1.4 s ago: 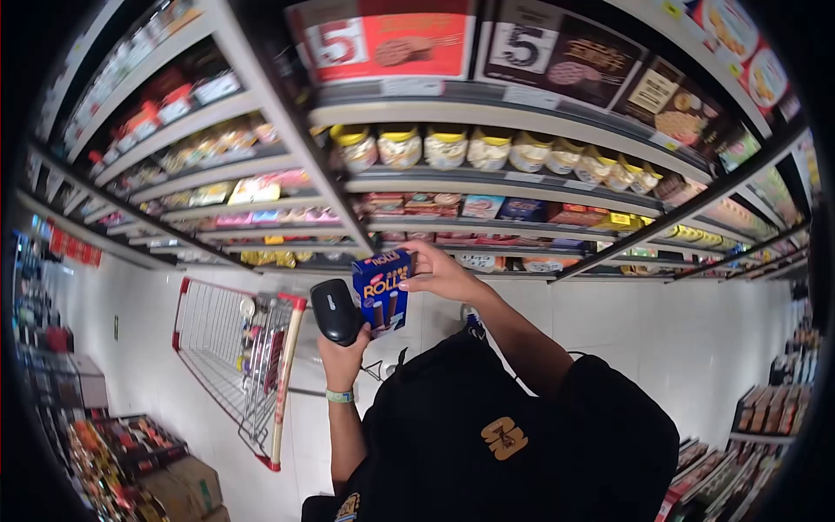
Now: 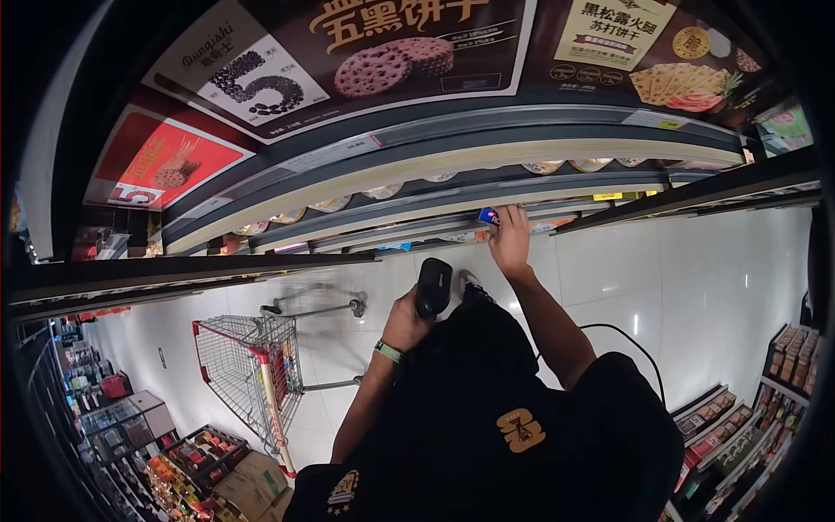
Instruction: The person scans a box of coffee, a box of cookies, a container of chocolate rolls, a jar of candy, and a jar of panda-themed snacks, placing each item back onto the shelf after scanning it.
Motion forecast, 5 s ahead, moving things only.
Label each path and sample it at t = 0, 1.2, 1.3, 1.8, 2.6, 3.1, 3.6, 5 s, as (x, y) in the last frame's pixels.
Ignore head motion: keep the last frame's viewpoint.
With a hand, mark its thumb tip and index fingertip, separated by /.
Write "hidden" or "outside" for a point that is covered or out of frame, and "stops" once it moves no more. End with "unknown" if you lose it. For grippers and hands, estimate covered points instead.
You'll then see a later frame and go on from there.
blue chocolate rolls box: (491, 217) hidden hidden (467, 205) (467, 205) (467, 205) (467, 205) hidden
black barcode scanner: (433, 288) (429, 302) (422, 303) (378, 334) (359, 347) (362, 352) (251, 443) (233, 428)
red-trimmed shopping cart: (250, 378) (250, 378) (250, 378) (250, 378) (250, 378) (250, 378) (250, 378) (220, 378)
left hand: (436, 312)/(435, 288) (432, 329)/(426, 303) (426, 331)/(420, 306) (392, 356)/(376, 335) (374, 366)/(358, 346) (375, 368)/(362, 353) (263, 447)/(252, 443) (244, 436)/(233, 433)
right hand: (498, 227)/(498, 208) (462, 230)/(442, 209) (444, 240)/(420, 218) (375, 233)/(376, 222) (377, 239)/(372, 222) (469, 298)/(466, 294) (370, 319)/(366, 317) (229, 377)/(240, 373)

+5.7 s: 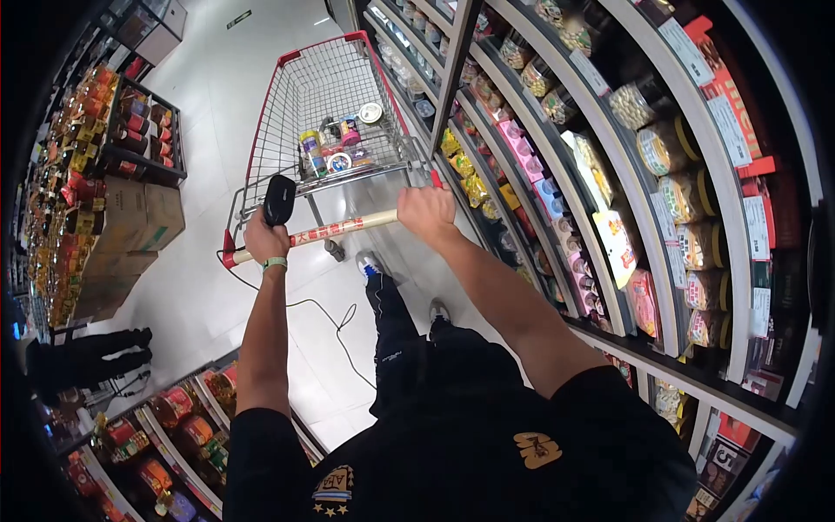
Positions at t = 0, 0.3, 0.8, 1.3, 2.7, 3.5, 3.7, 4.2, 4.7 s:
black barcode scanner: (279, 201) (265, 159) (254, 130) (251, 124) (257, 151) (256, 124) (264, 112) (269, 78) (228, 66)
red-trimmed shopping cart: (331, 133) (308, 97) (300, 72) (295, 64) (304, 69) (304, 62) (306, 62) (303, 62) (299, 64)
left hand: (276, 225)/(272, 212) (261, 184)/(258, 170) (250, 153)/(246, 137) (249, 142)/(246, 127) (259, 166)/(255, 153) (252, 139)/(252, 127) (265, 125)/(261, 119) (275, 76)/(287, 84) (222, 72)/(237, 63)
right hand: (408, 193)/(415, 206) (384, 145)/(394, 159) (365, 110)/(372, 124) (360, 99)/(368, 111) (368, 101)/(376, 110) (367, 100)/(375, 110) (368, 100)/(376, 110) (367, 97)/(374, 107) (367, 95)/(375, 103)

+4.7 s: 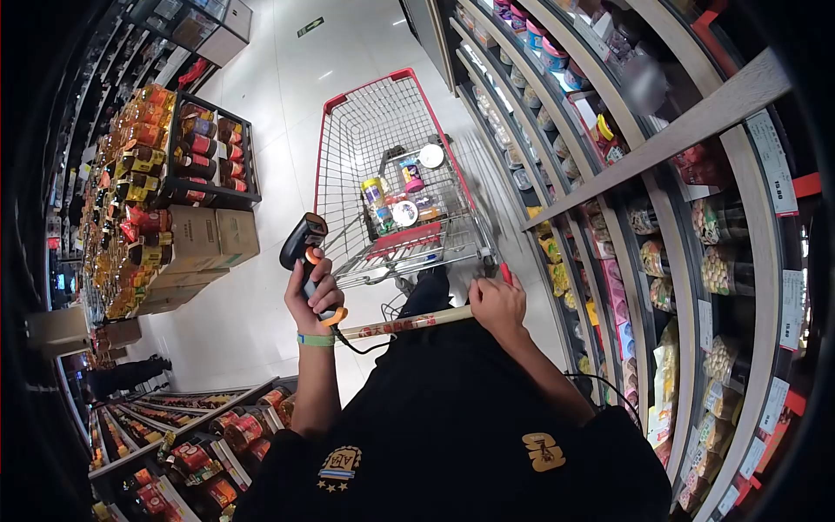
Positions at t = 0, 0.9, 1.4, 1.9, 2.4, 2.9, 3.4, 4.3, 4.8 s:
black barcode scanner: (307, 253) (301, 232) (143, 174) (360, 218) (364, 199) (345, 161) (329, 126) (320, 89) (323, 89)
red-trimmed shopping cart: (391, 189) (393, 186) (392, 185) (386, 175) (388, 155) (377, 137) (367, 118) (356, 94) (355, 98)
left hand: (299, 261)/(318, 251) (290, 243)/(314, 231) (130, 205)/(146, 177) (360, 233)/(354, 224) (357, 220)/(356, 201) (337, 183)/(338, 166) (324, 144)/(321, 129) (314, 103)/(313, 92) (314, 100)/(315, 88)
right hand: (479, 282)/(487, 292) (480, 279)/(487, 290) (480, 276)/(487, 287) (488, 253)/(495, 234) (476, 205)/(482, 205) (455, 169)/(463, 173) (430, 126)/(439, 132) (403, 79)/(410, 73) (385, 61)/(379, 53)

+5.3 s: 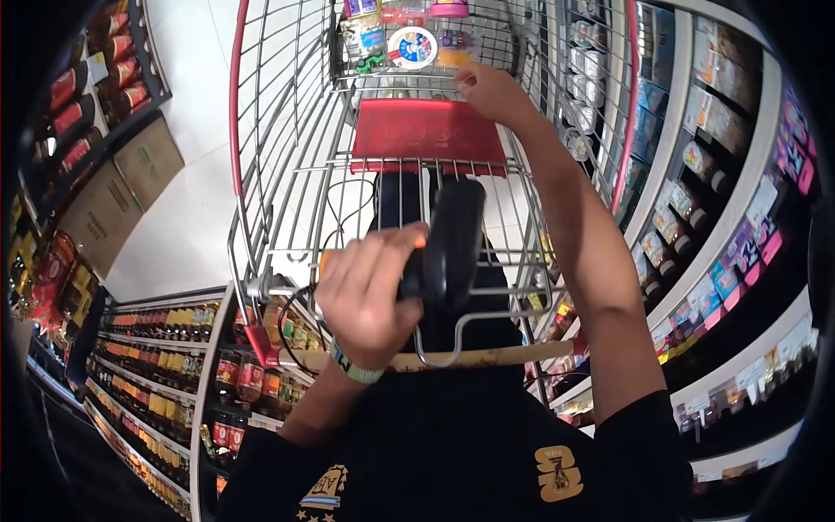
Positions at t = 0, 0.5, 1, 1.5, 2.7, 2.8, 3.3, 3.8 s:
black barcode scanner: (444, 251) (452, 254) (460, 264) (446, 271) (702, 396) (701, 396) (697, 408) (685, 412)
small jar of orange candy: (453, 57) (465, 74) (465, 74) (465, 85) (634, 296) (636, 306) (676, 339) (742, 403)
left hand: (407, 279)/(415, 231) (425, 265)/(427, 237) (435, 277)/(437, 247) (438, 275)/(416, 253) (673, 414)/(683, 394) (668, 416)/(680, 395) (668, 422)/(680, 407) (657, 423)/(667, 412)
right hand: (465, 90)/(464, 78) (461, 56)/(455, 64) (464, 50)/(459, 56) (492, 69)/(497, 69) (651, 418)/(673, 419) (649, 423)/(669, 427) (677, 421)/(696, 410) (727, 444)/(733, 452)

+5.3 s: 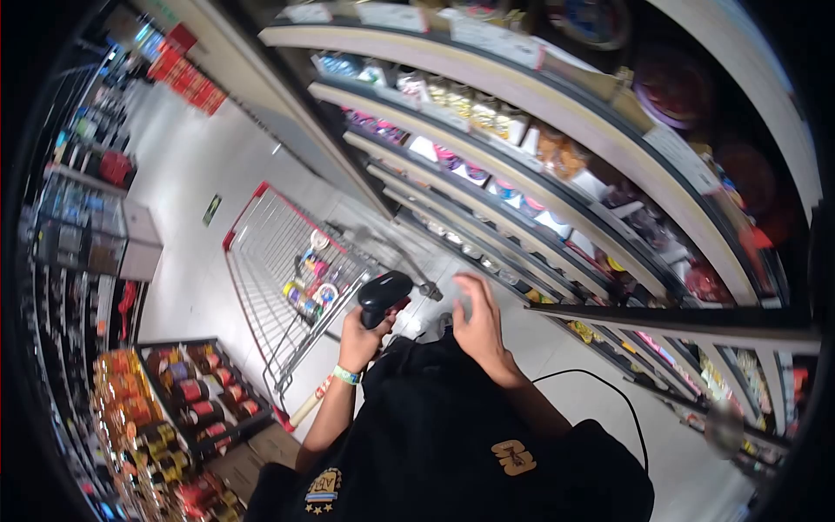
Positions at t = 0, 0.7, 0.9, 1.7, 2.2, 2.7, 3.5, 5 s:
black barcode scanner: (382, 296) (335, 324) (298, 338) (276, 321) (295, 316) (287, 313) (344, 256) (418, 267)
red-trimmed shopping cart: (298, 284) (281, 290) (280, 292) (342, 309) stops
small jar of purple candy: (307, 288) (307, 288) (307, 288) (307, 288) (333, 278) (323, 279) (418, 267) (601, 179)
left hand: (397, 318)/(392, 313) (347, 341)/(341, 334) (312, 345)/(308, 344) (279, 316)/(285, 317) (287, 312)/(298, 315) (285, 309)/(297, 311) (361, 276)/(358, 272) (430, 305)/(429, 289)
right hand: (463, 299)/(461, 279) (389, 303)/(375, 300) (357, 308)/(345, 307) (313, 283)/(310, 279) (333, 272)/(342, 277) (322, 274)/(327, 275) (425, 265)/(422, 257) (602, 184)/(617, 180)

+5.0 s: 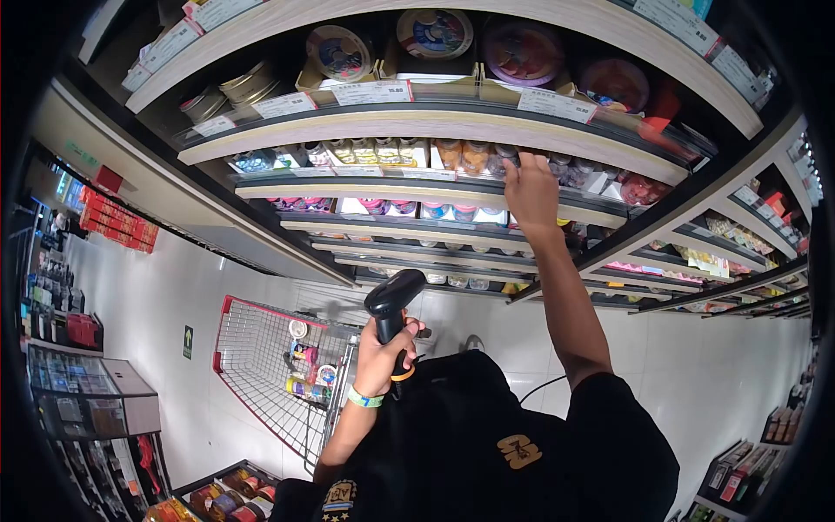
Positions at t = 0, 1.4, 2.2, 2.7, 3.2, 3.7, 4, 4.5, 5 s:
black barcode scanner: (393, 303) (320, 383) (307, 379) (296, 378) (298, 378) (291, 383) (287, 385) (296, 386) (301, 387)
red-trimmed shopping cart: (290, 368) (284, 373) (276, 379) (270, 376) (267, 371) (278, 379) (285, 382) (292, 389) (292, 389)
left hand: (417, 328)/(410, 317) (330, 394)/(315, 388) (316, 391)/(307, 389) (304, 389)/(296, 387) (304, 386)/(299, 385) (295, 388)/(295, 393) (293, 391)/(290, 395) (301, 395)/(297, 395) (306, 398)/(301, 396)
right hand: (507, 163)/(518, 153) (375, 340)/(362, 326) (362, 332)/(357, 328) (346, 336)/(344, 331) (348, 333)/(343, 328) (328, 330)/(329, 325) (269, 345)/(262, 342) (299, 357)/(304, 343) (307, 368)/(318, 350)

